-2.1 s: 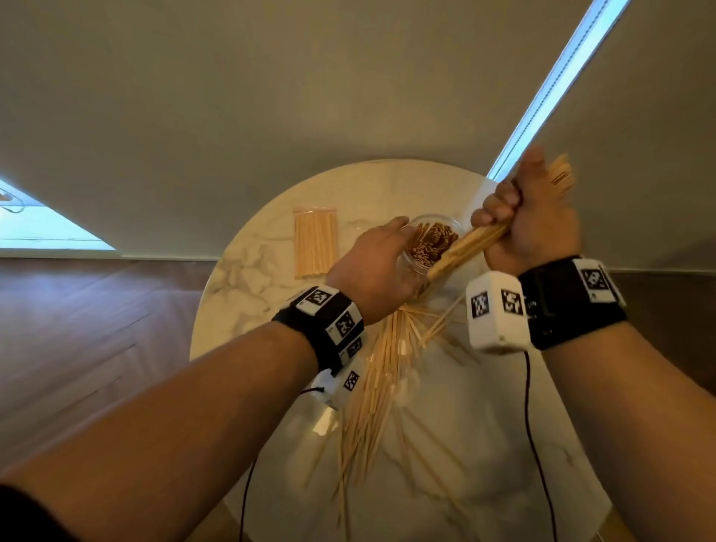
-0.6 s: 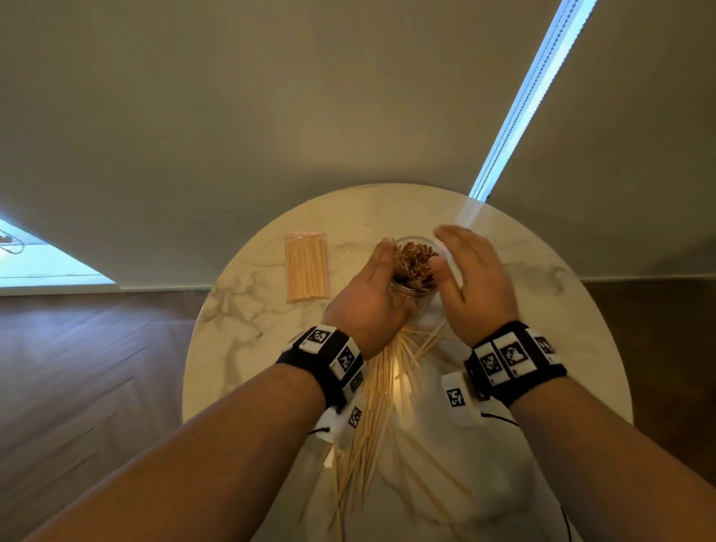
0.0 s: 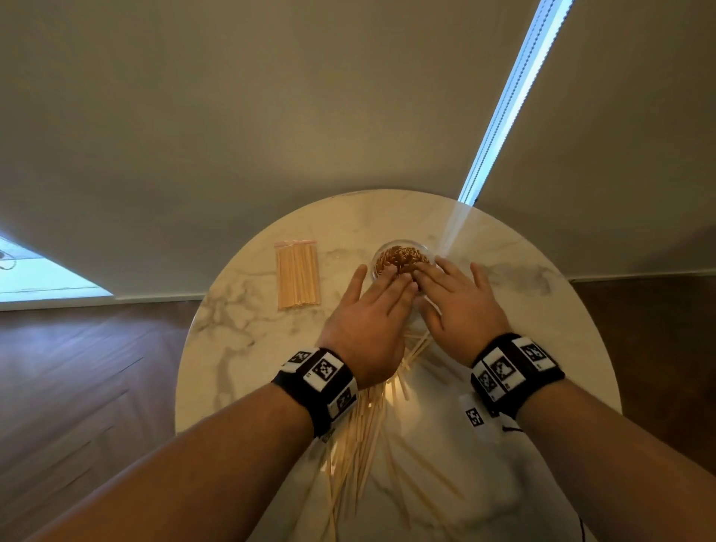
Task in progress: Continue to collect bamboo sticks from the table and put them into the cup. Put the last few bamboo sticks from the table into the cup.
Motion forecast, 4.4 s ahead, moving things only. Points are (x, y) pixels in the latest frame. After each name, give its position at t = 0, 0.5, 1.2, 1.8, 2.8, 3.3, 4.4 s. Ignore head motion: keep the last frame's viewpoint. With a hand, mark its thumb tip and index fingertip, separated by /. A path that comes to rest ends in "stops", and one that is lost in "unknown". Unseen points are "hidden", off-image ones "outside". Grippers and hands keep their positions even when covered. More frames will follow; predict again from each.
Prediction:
bunch of bamboo sticks: (362, 430) (362, 430) (362, 430) (362, 430) (376, 420) (365, 408) (356, 418)
left hand: (402, 326)/(411, 280) (396, 311)/(393, 272) (398, 305)/(400, 275) (322, 489)/(307, 437) outside (365, 482)/(326, 424) (362, 508)/(324, 445)
right hand: (421, 296)/(416, 273) (424, 275)/(409, 261) (404, 277)/(396, 258) (458, 340)/(450, 323) (433, 516)/(443, 492) (425, 471)/(421, 435) (392, 411)/(343, 398)

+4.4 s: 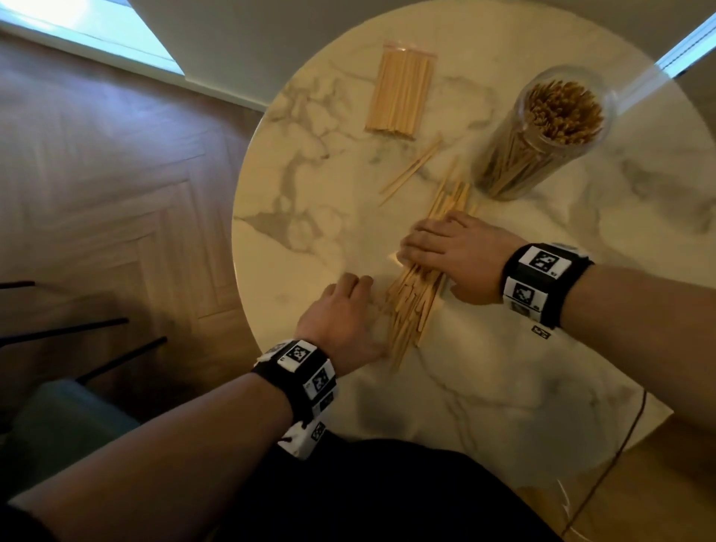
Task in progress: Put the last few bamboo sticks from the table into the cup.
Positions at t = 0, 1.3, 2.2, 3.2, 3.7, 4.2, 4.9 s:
bunch of bamboo sticks: (426, 266) (433, 280) (509, 292) hidden hidden hidden outside
left hand: (390, 347)/(370, 283) (286, 287)/(315, 294) (454, 170)/(447, 194) (451, 190)/(519, 237) (449, 173)/(513, 197) outside/(455, 51) (526, 121)/(532, 109)
right hand: (452, 280)/(405, 249) (420, 253)/(404, 242) (402, 261)/(407, 226) unknown

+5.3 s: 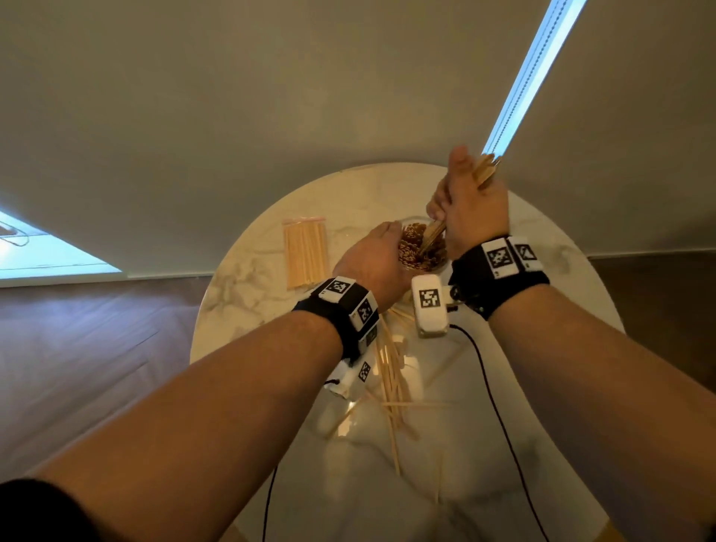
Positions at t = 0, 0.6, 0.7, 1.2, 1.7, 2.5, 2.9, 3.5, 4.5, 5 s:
bunch of bamboo sticks: (456, 203) (429, 237) (430, 234) (439, 244) hidden hidden hidden hidden hidden hidden
small bunch of bamboo sticks: (390, 374) (390, 374) (390, 374) (390, 374) (390, 374) (390, 374) (390, 374) (390, 374) (385, 353) (373, 358)
left hand: (426, 271)/(401, 223) (422, 273)/(406, 226) (417, 266)/(399, 210) (418, 251)/(421, 210) (412, 292)/(410, 242) (415, 291)/(412, 250) (407, 292)/(410, 245) (356, 391)/(348, 358) (336, 350)/(326, 318) (382, 387)/(368, 365)
right hand: (454, 147)/(453, 190) (412, 216)/(400, 216) (406, 224)/(406, 214) (422, 256)/(449, 183) (421, 270)/(414, 241) (427, 260)/(416, 241) (437, 269)/(430, 273) (455, 418)/(443, 411) (441, 348)/(432, 330) (401, 373)/(397, 368)

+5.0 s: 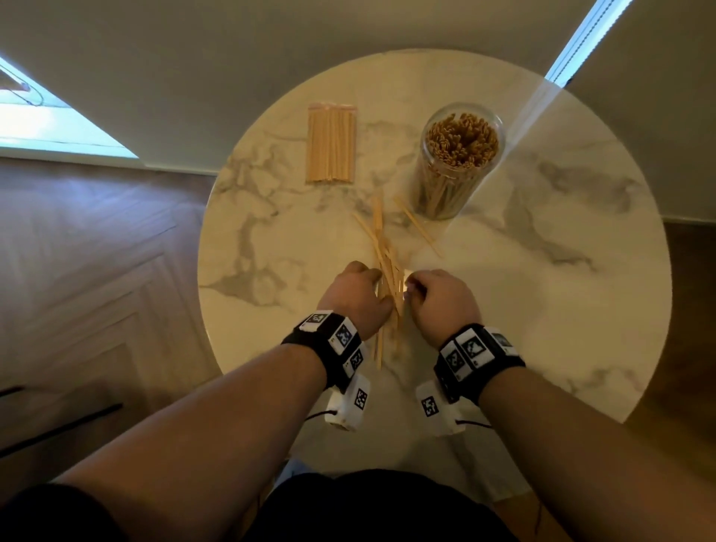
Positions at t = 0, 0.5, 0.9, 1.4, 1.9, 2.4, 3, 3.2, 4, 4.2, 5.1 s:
small bunch of bamboo sticks: (387, 266) (386, 273) (389, 285) (407, 294) (422, 316) (399, 332) (402, 332) (401, 338) (386, 351) (402, 346) (404, 316)
left hand: (391, 295)/(380, 274) (383, 313)/(366, 277) (388, 365)/(371, 328) (438, 358)/(379, 309) (396, 324)/(398, 304) (359, 348)/(355, 325) (349, 357)/(346, 334) (356, 368)/(338, 335) (356, 358)/(340, 337) (334, 365)/(321, 347) (433, 229)/(435, 247)
right hand: (414, 285)/(410, 281) (415, 310)/(398, 298) (392, 236)/(374, 221) (419, 266)/(380, 234) (451, 326)/(429, 297) (406, 328)/(397, 311) (441, 333)/(435, 303) (439, 342)/(434, 287) (398, 350)/(392, 338) (402, 352)/(397, 333) (374, 331)/(389, 327)

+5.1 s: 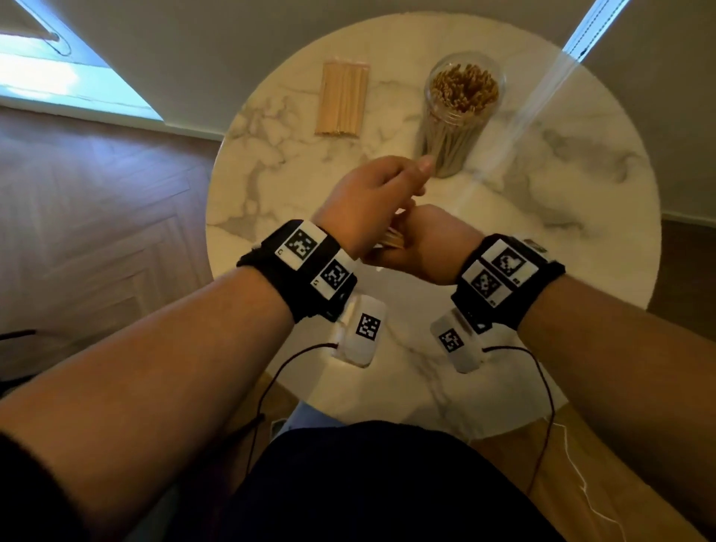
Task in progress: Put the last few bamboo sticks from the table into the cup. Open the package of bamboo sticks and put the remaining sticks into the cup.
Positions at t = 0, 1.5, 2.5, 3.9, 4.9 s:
small bunch of bamboo sticks: (392, 238) (508, 48) hidden hidden hidden
left hand: (422, 148)/(426, 177) (471, 107)/(451, 44) (463, 125)/(471, 68) unknown
right hand: (364, 257)/(379, 258) (497, 3)/(462, 50) (496, 92)/(487, 88) unknown

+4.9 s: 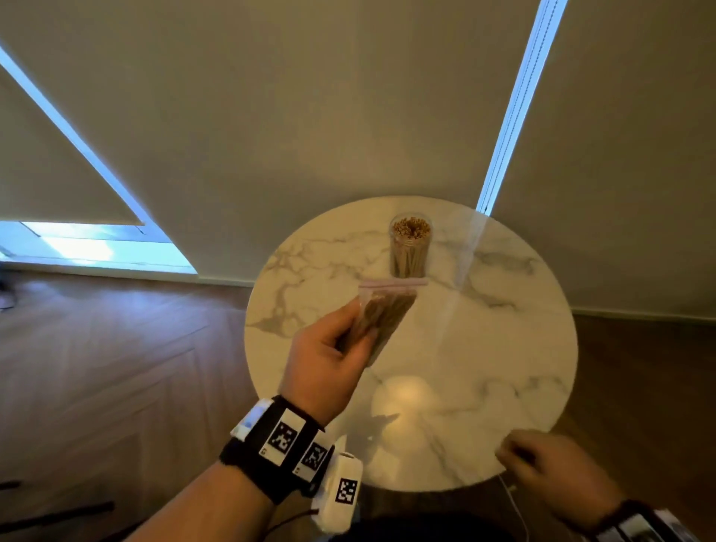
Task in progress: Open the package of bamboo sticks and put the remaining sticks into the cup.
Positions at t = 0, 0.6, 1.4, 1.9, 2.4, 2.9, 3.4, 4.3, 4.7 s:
clear zip bag of bamboo sticks: hidden (401, 360) (446, 385) (473, 359) (517, 351) (543, 325) (538, 367) (501, 325) (467, 320)

